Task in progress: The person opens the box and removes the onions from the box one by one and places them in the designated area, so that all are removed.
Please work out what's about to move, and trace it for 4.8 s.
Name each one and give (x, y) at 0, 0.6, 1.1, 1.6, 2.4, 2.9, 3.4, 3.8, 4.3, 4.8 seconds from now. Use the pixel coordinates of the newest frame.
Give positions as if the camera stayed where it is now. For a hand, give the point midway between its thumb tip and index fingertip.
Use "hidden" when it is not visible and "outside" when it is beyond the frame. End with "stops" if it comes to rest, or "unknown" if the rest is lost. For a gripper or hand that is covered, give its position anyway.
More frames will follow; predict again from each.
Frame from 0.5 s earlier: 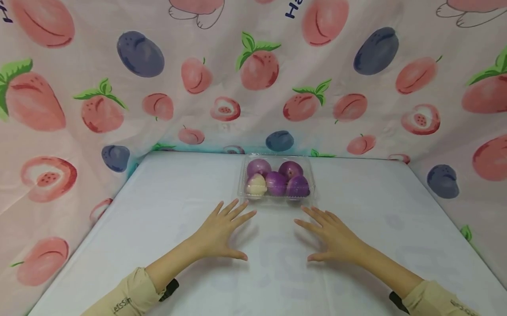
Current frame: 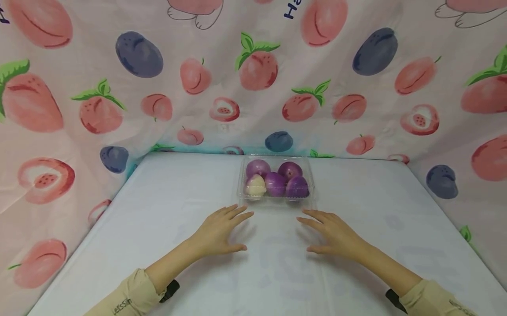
left hand: (252, 230) (248, 221) (243, 210) (231, 192) (235, 191) (238, 190) (241, 192) stops
right hand: (304, 234) (301, 222) (292, 209) (278, 198) (253, 191) (243, 188) (240, 192) (241, 196) (242, 192) (242, 189)

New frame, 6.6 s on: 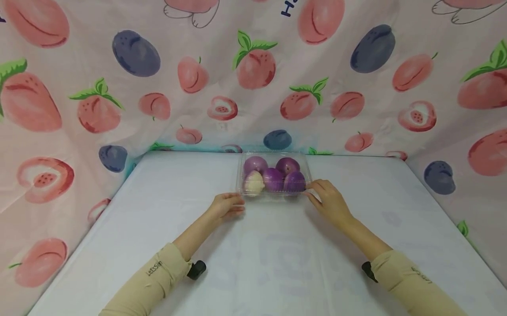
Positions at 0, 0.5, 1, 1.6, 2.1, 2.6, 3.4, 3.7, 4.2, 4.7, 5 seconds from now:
left hand: (243, 197) (258, 201) (276, 198) (284, 194) (287, 195) (287, 196) (286, 197) (284, 204) (252, 182) stops
right hand: (307, 191) (313, 192) (312, 193) (316, 191) (313, 190) (318, 183) (315, 169) (316, 165) (317, 156) (317, 146) (316, 144)

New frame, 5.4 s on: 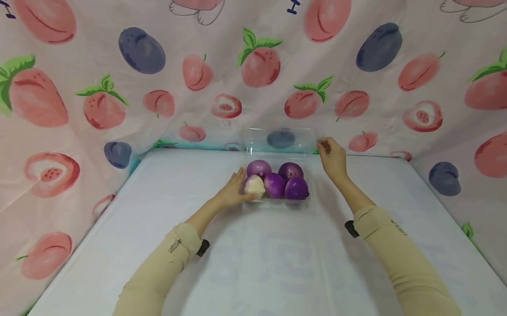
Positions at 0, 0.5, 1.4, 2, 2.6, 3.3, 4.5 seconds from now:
clear plastic clamshell box: (276, 175) (278, 183) (282, 192) stops
dark purple onion: (296, 189) (300, 201) (304, 211) stops
bright purple onion: (275, 186) (276, 197) (281, 206) stops
left hand: (252, 182) (252, 194) (255, 201) stops
right hand: (319, 142) (318, 152) (321, 159) unknown

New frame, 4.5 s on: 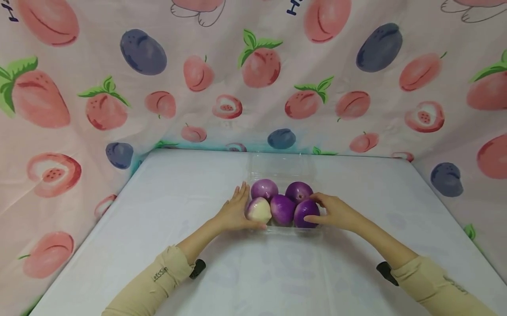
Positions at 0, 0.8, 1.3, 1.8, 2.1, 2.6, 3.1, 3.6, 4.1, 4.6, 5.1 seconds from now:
dark purple onion: (307, 214) (307, 214) (307, 212) (310, 208) (312, 202) (317, 196) (324, 192) (333, 184) (337, 176) (334, 177) (332, 179)
right hand: (307, 210) (307, 212) (309, 207) (309, 201) (309, 195) (314, 187) (324, 188) (333, 179) (338, 172) (334, 172) (332, 174)

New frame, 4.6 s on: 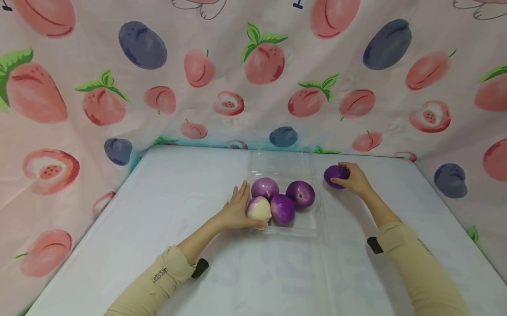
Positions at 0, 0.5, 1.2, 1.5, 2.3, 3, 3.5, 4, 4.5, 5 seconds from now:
right hand: (337, 172) (334, 174) (335, 174) (334, 173) (327, 168) (308, 174) (297, 187) (291, 199) (286, 203) (283, 207)

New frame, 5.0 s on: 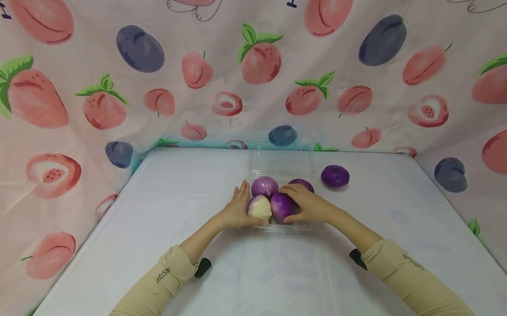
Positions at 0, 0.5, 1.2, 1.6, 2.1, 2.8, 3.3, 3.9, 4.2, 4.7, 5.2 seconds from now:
bright purple onion: (284, 207) (284, 207) (284, 206) (284, 204) (284, 203) (291, 195) (299, 188) (314, 183) (326, 179) (342, 175) (356, 170)
right hand: (283, 206) (282, 206) (283, 205) (283, 203) (283, 202) (289, 194) (300, 188) (315, 183) (325, 179) (340, 174) (355, 168)

